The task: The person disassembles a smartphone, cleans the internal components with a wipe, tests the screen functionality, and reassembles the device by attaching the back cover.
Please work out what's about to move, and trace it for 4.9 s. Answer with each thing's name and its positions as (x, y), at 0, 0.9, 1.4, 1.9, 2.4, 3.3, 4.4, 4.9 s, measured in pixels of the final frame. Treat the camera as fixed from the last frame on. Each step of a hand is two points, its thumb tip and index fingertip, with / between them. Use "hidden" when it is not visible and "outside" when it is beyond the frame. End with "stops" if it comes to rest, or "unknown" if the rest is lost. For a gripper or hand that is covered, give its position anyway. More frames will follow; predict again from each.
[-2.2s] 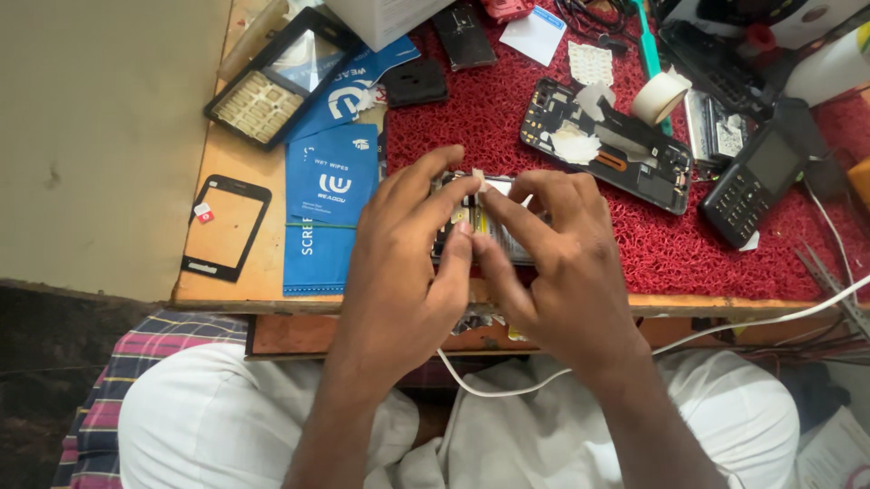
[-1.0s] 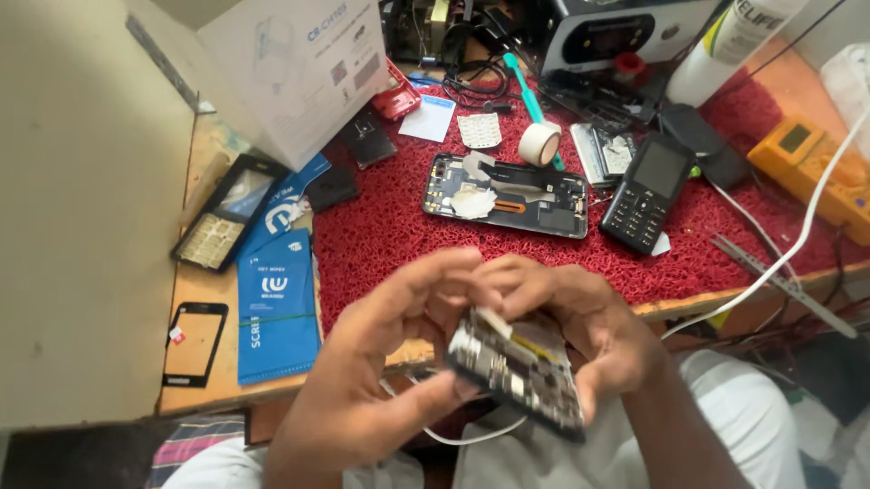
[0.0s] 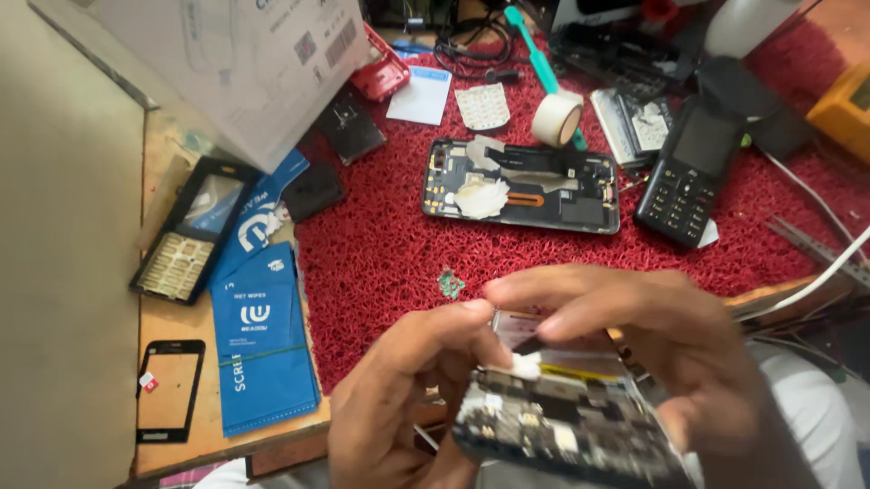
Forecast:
opened smartphone with exposed battery: (560, 405) (632, 341) (612, 322) (685, 335) (730, 398) (789, 481) (749, 469) (790, 487)
small white wipe: (525, 365) (568, 348) (585, 346) (653, 375) (698, 469) outside outside outside
left hand: (498, 394)/(480, 313) (558, 366)/(530, 322) (579, 363)/(547, 328) (661, 393)/(607, 337) (689, 447)/(696, 419) outside outside outside
right hand: (676, 457)/(558, 341) (698, 350)/(712, 295) (615, 429)/(748, 227) (779, 336)/(793, 179) (817, 380)/(753, 224) outside/(815, 273) outside/(653, 279) outside/(675, 289)

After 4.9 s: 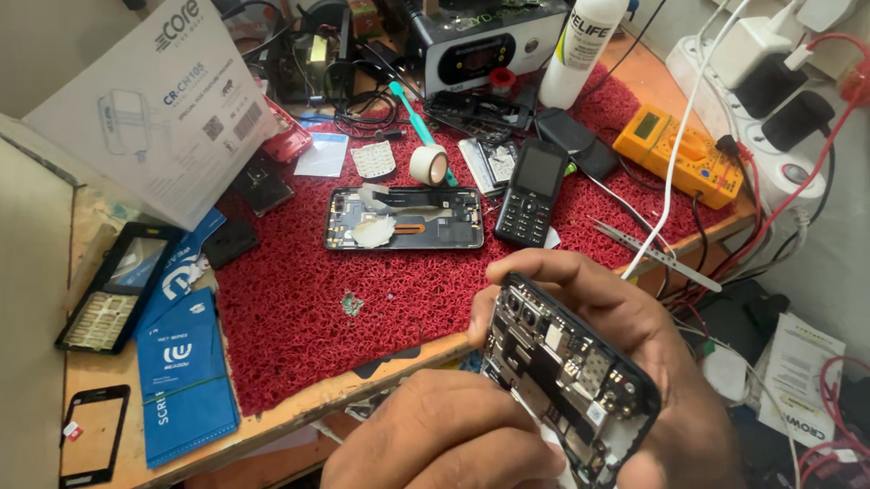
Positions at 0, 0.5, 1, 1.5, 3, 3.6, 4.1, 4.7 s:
opened smartphone with exposed battery: (555, 391) (563, 396) (564, 398) (578, 397) (590, 403) (593, 412) (576, 417) (562, 401)
small white wipe: (551, 441) (572, 454) (566, 464) (550, 467) (583, 472) (594, 485) outside hidden
left hand: (555, 461)/(545, 441) (554, 480)/(557, 459) (553, 488)/(534, 462) (544, 480)/(530, 470) (569, 483)/(559, 455) outside/(563, 472) (577, 487)/(570, 459) (593, 473)/(553, 452)
right hand: (569, 391)/(497, 272) (581, 365)/(490, 283) (585, 369)/(491, 281) (621, 398)/(502, 275) (700, 463)/(507, 290) (751, 427)/(498, 316) (725, 467)/(486, 333) (685, 464)/(480, 328)

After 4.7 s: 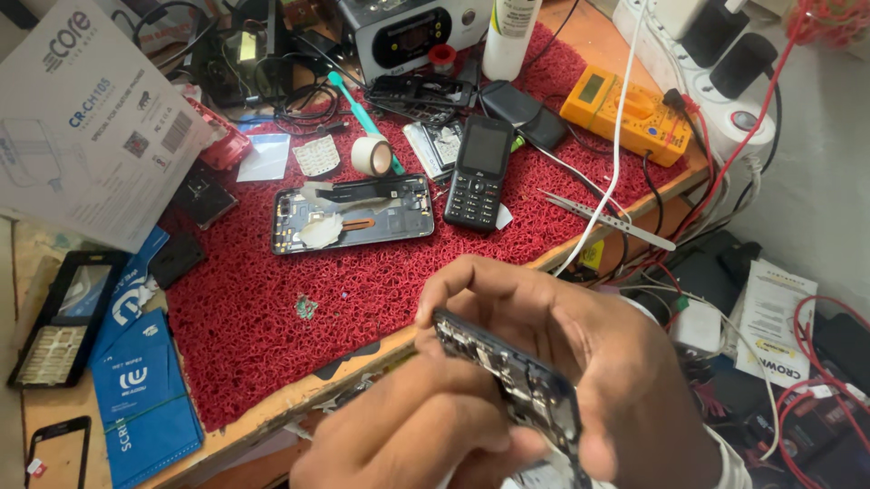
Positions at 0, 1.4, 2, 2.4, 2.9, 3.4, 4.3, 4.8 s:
opened smartphone with exposed battery: (503, 387) (491, 280) (489, 350) (491, 342) (514, 306) (537, 316) (453, 324) (330, 345)
small white wipe: hidden (497, 320) (499, 384) (505, 377) (540, 376) (580, 390) hidden hidden
left hand: (540, 453)/(496, 439) (479, 341)/(461, 334) (545, 467)/(479, 390) (517, 423)/(490, 392) (554, 422)/(519, 397) (581, 426)/(565, 412) (445, 383)/(413, 362) (282, 355)/(287, 330)
right hand: (606, 442)/(430, 319) (537, 266)/(464, 201) (568, 366)/(443, 210) (567, 403)/(457, 219) (631, 357)/(488, 195) (668, 370)/(508, 214) (457, 374)/(479, 224) (404, 353)/(353, 312)

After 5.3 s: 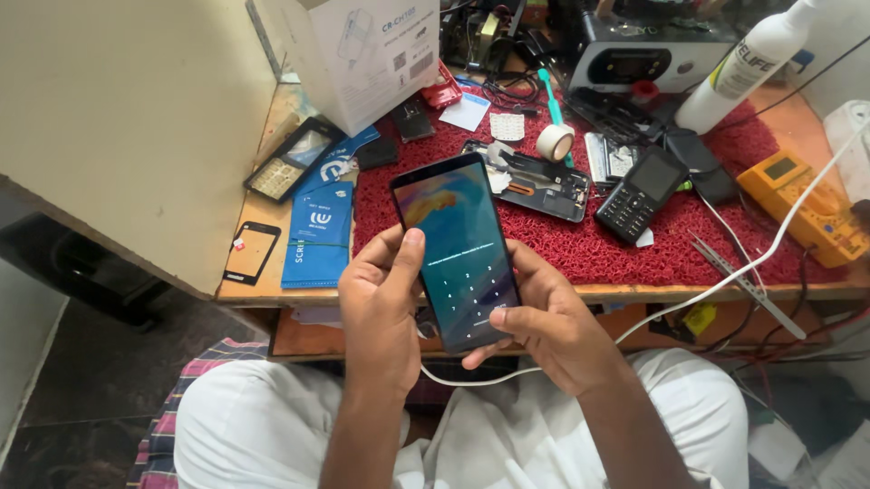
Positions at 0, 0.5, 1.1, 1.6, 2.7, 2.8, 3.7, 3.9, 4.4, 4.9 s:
left hand: (414, 234)/(425, 224) (421, 238)/(429, 234) (423, 232)/(439, 225) (426, 228)/(440, 219) (412, 227)/(426, 221) (406, 224)/(429, 221) (400, 228)/(424, 219) (400, 227)/(426, 221) (404, 230)/(427, 225) (435, 197)/(437, 212)
right hand: (495, 311)/(476, 249) (487, 319)/(470, 254) (492, 308)/(475, 253) (495, 308)/(475, 252) (465, 340)/(473, 241) (465, 340)/(475, 241) (471, 341)/(476, 239) (470, 340)/(475, 240) (483, 333)/(476, 239) (488, 332)/(476, 242)

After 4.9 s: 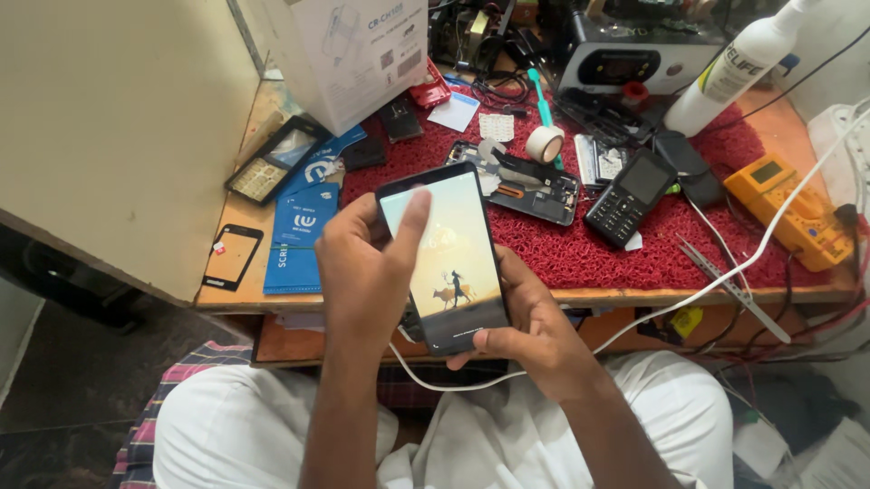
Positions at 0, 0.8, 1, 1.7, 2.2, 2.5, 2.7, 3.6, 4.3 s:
opened smartphone with exposed battery: (443, 258) (457, 250) (452, 253) (452, 250) (459, 250) (461, 250) (463, 247) (429, 269) (381, 268)
left hand: (422, 201)/(425, 216) (443, 239)/(438, 210) (459, 230)/(438, 213) (457, 238)/(437, 214) (448, 247)/(441, 215) (438, 237)/(443, 215) (410, 229)/(441, 211) (374, 273)/(406, 242) (454, 311)/(366, 232)
right hand: (477, 339)/(465, 247) (488, 331)/(481, 239) (486, 333)/(481, 241) (482, 333)/(477, 242) (502, 277)/(470, 246) (501, 277)/(472, 248) (497, 297)/(474, 246) (430, 364)/(448, 254) (448, 334)/(431, 280)

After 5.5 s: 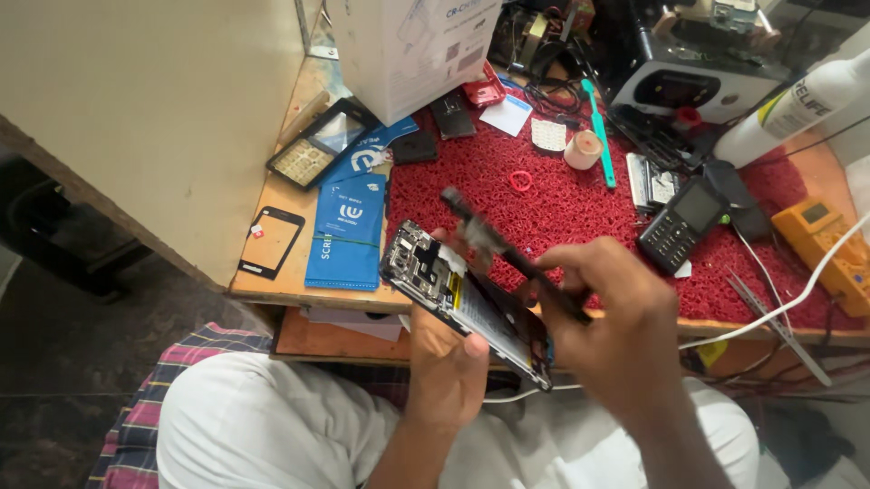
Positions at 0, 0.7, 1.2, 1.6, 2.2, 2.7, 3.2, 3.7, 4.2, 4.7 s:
opened smartphone with exposed battery: (465, 304) (481, 322) (505, 270) (493, 253) (503, 268) (517, 272) stops
black smartphone back cover: (514, 254) (527, 278) (544, 221) (551, 152) (582, 151) (604, 155) (610, 159) (586, 153) (514, 175) (530, 210)
small white wipe: (453, 261) hidden hidden (474, 222) (479, 235) (490, 241) stops
left hand: (480, 332)/(445, 230) (504, 344)/(473, 258) (535, 282)/(476, 209) (524, 266)/(447, 191) (476, 314)/(467, 238) (489, 311)/(480, 238) (490, 314)/(476, 235) (494, 317)/(477, 247) (497, 321)/(477, 237) (481, 286)/(468, 224)
right hand: (543, 288)/(551, 257) (527, 329)/(522, 284) (545, 246)/(552, 225) (555, 175)/(567, 166) (593, 158)/(597, 155) (615, 164)/(616, 160) (618, 181)/(626, 162) (589, 212)/(606, 166) (583, 220)/(567, 191) (608, 240)/(594, 225)

